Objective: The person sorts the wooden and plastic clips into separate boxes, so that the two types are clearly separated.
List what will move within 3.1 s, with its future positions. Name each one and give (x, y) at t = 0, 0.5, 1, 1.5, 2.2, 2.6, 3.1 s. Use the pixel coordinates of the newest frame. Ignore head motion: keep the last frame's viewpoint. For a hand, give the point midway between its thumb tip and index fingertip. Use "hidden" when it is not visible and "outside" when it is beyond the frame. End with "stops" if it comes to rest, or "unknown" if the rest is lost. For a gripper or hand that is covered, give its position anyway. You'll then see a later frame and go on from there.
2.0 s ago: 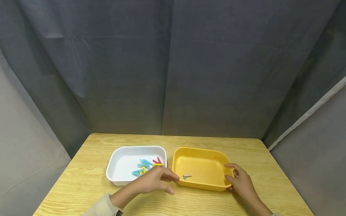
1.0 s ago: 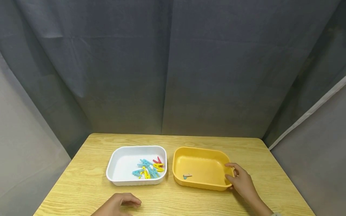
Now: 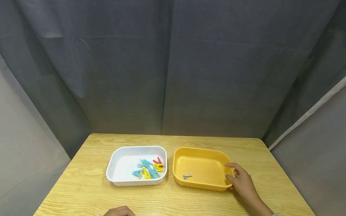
wooden clip with blue heart: hidden hidden hidden (139, 205) (160, 183) (174, 173) (186, 167)
left hand: outside outside (144, 209) (152, 201) (172, 182) (184, 172) (195, 166)

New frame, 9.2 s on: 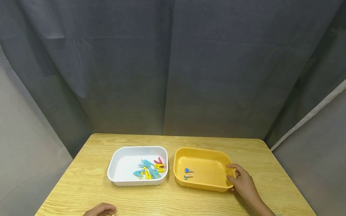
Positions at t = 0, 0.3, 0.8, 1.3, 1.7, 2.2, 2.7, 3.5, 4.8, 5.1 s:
wooden clip with light blue heart: hidden hidden hidden (111, 212) (116, 206) (132, 197) (146, 188) (169, 177) (192, 171) (196, 171)
left hand: (121, 210) (122, 211) (123, 212) (121, 206) (127, 199) (142, 193) (156, 184) (178, 174) (201, 168) (205, 169)

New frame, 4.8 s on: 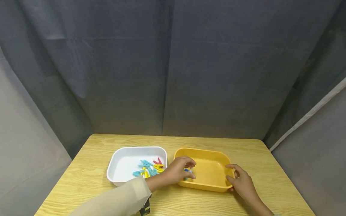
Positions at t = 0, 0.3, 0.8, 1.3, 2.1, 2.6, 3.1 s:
wooden clip with light blue heart: (191, 171) (195, 171) (200, 172) (200, 174) (199, 177) stops
left hand: (200, 169) (204, 170) (208, 171) (208, 172) (207, 173) (193, 177) (177, 190)

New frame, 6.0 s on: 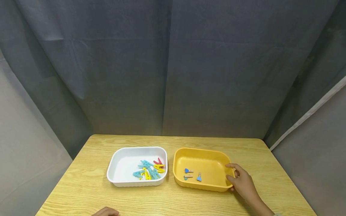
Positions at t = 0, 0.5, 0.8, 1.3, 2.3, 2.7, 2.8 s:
wooden clip with navy heart: hidden hidden (114, 213) (129, 204) (166, 177) (180, 169) hidden

